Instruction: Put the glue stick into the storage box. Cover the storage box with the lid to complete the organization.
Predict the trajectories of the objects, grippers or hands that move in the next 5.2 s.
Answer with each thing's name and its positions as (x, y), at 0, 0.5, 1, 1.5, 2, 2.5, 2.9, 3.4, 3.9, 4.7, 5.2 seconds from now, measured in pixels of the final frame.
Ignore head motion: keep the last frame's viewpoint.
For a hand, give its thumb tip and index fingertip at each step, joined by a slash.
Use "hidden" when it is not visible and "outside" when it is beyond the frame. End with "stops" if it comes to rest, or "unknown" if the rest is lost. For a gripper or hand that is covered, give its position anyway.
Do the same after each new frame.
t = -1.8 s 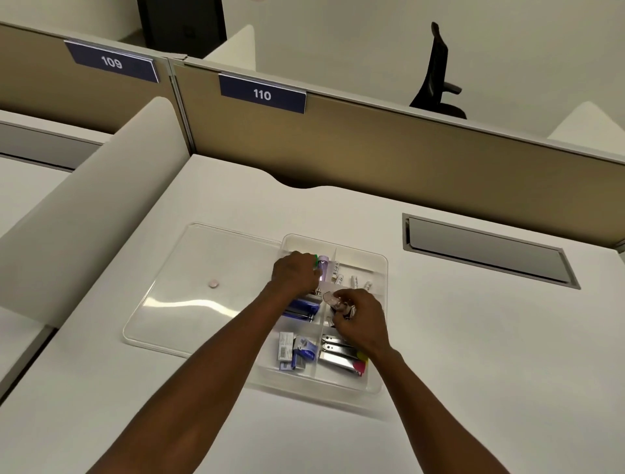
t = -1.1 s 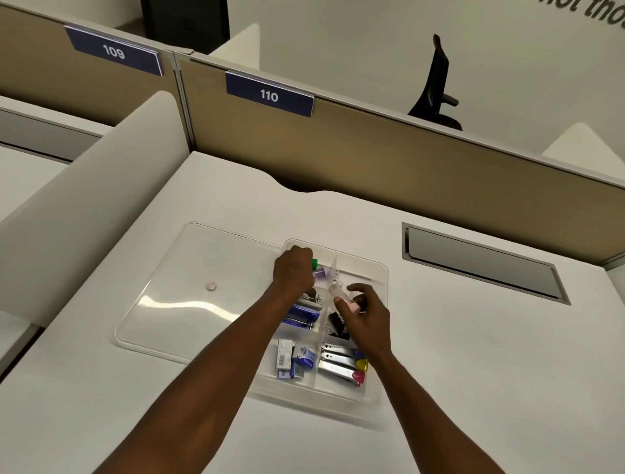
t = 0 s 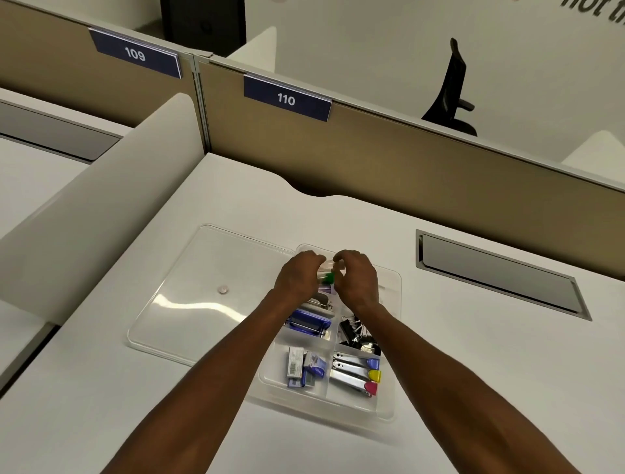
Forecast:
pink-capped glue stick: (329, 265) (328, 268) (327, 271) (325, 274) (324, 275) (327, 280) stops
clear plastic lid: (222, 293) (222, 293) (222, 293) (222, 293) (222, 293) (222, 293) (222, 293) (219, 300) (214, 303) (213, 313) (213, 313)
left hand: (324, 282)/(322, 258) (321, 280)/(319, 266) (314, 281)/(308, 271) (315, 280)/(315, 262) (315, 280)/(316, 267) (298, 298)/(300, 284) (256, 314)/(249, 296) (181, 350)/(132, 330) (185, 352)/(106, 323) (285, 364)/(267, 326) (202, 344)/(170, 324)
right hand: (336, 269)/(335, 263) (327, 281)/(325, 268) (335, 284)/(335, 273) (334, 288)/(334, 266) (333, 285)/(334, 272) (360, 326)/(366, 306) (336, 351)/(346, 324) (272, 384)/(275, 360) (275, 395)/(277, 374) (341, 387)/(366, 354) (265, 397)/(286, 353)

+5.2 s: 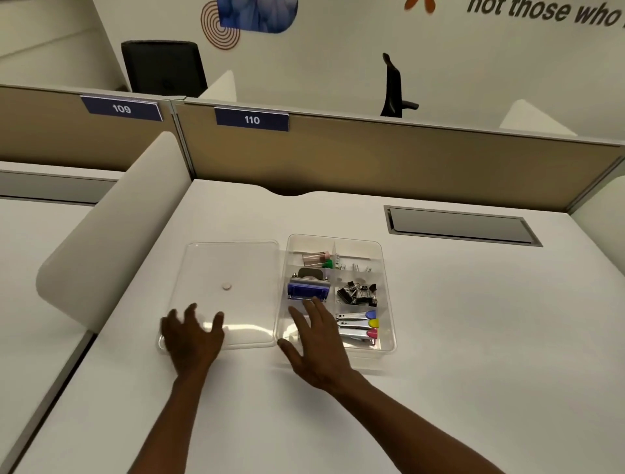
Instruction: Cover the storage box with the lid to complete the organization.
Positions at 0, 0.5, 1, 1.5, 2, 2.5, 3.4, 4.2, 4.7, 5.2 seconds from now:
clear plastic lid: (227, 290) (224, 295) (237, 268) (282, 250) (307, 269) (331, 277) (338, 278) (337, 280) stops
left hand: (222, 319)/(192, 309) (200, 331)/(152, 321) (179, 272)/(208, 259) (276, 300)/(274, 278) (272, 355)/(251, 297) (293, 353)/(270, 292) (298, 348)/(278, 289) stops
right hand: (281, 339)/(292, 306) (238, 351)/(247, 320) (221, 287)/(234, 272) (297, 273)/(295, 259) (371, 322)/(367, 304) (379, 346)/(394, 319) stops

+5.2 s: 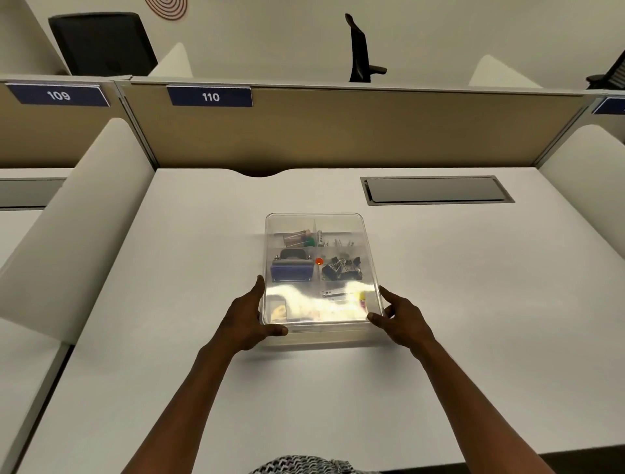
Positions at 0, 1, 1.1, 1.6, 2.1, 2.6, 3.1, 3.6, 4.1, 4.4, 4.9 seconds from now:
left hand: (288, 330)/(260, 276) (288, 321)/(269, 267) (285, 302)/(269, 265) (290, 264)/(275, 247) (302, 266)/(283, 238) (306, 236)/(286, 213) stops
right hand: (368, 313)/(381, 285) (362, 317)/(370, 258) (363, 317)/(370, 258) (363, 318)/(371, 257) (363, 317)/(366, 246) (366, 315)/(365, 245) (342, 261)/(365, 245) (358, 222)/(373, 225) (358, 216)/(359, 218) (359, 213)/(361, 211) (361, 222)/(359, 213)

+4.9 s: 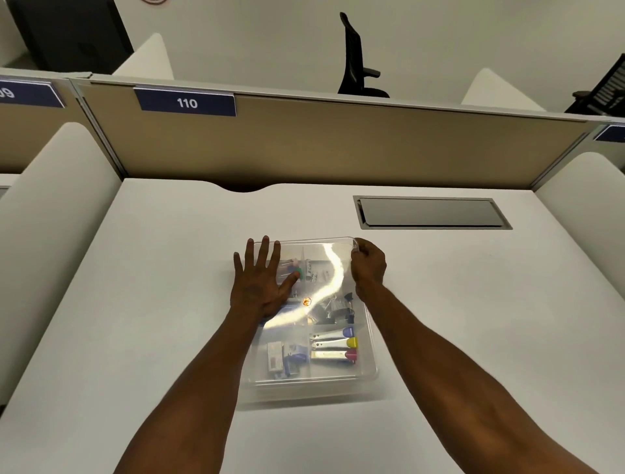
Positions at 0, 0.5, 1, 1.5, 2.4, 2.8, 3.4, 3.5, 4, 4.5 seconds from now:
right hand: (354, 254)/(352, 244) (367, 302)/(358, 295) (368, 315)/(363, 301) (375, 322)/(368, 303) (350, 357)/(371, 322) (353, 394)/(376, 325) (352, 370)/(372, 368) (349, 370)/(373, 370) (350, 370)/(377, 368) (363, 375)/(376, 379)

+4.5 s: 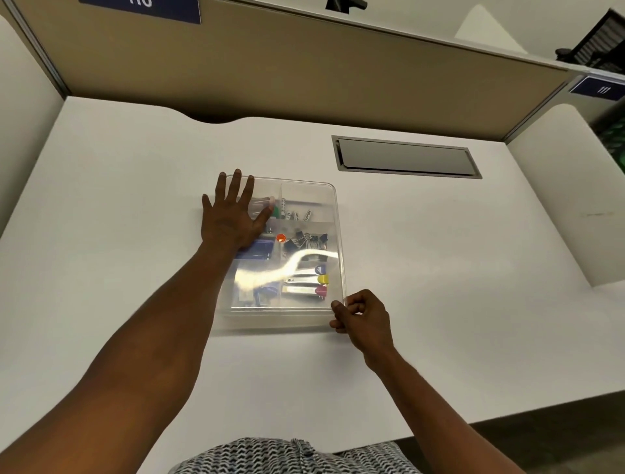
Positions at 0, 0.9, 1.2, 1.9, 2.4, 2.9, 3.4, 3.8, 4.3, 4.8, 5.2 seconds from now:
right hand: (335, 303)/(346, 307) (337, 301)/(348, 303) (342, 297)/(350, 300) (354, 307)/(349, 308) (351, 309)/(347, 307) (345, 266)/(348, 286) (337, 188)/(339, 230) (331, 179)/(340, 218) (332, 182)/(341, 219) (336, 190)/(339, 221) (345, 239)/(352, 266)

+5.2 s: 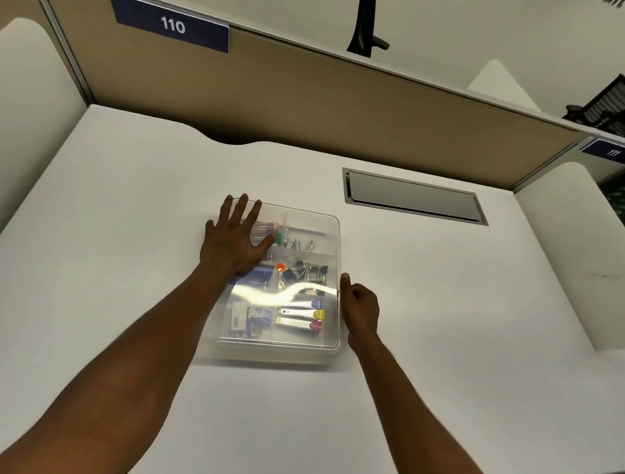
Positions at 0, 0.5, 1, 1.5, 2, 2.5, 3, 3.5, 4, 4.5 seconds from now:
left hand: (273, 235)/(256, 203) (273, 236)/(257, 202) (273, 237)/(256, 202) (273, 236)/(256, 202) (273, 236)/(257, 203) (273, 237)/(256, 203) (273, 237)/(256, 203) (271, 233)/(256, 206) (232, 347)/(201, 293) (229, 340)/(200, 292)
right hand: (345, 276)/(349, 305) (337, 305)/(341, 311) (336, 344)/(339, 350) (336, 346)/(339, 347) (336, 349)/(340, 347) (347, 330)/(334, 344) (345, 332)/(331, 343) (314, 341)/(331, 336) (306, 341)/(327, 324) (301, 342)/(327, 321)

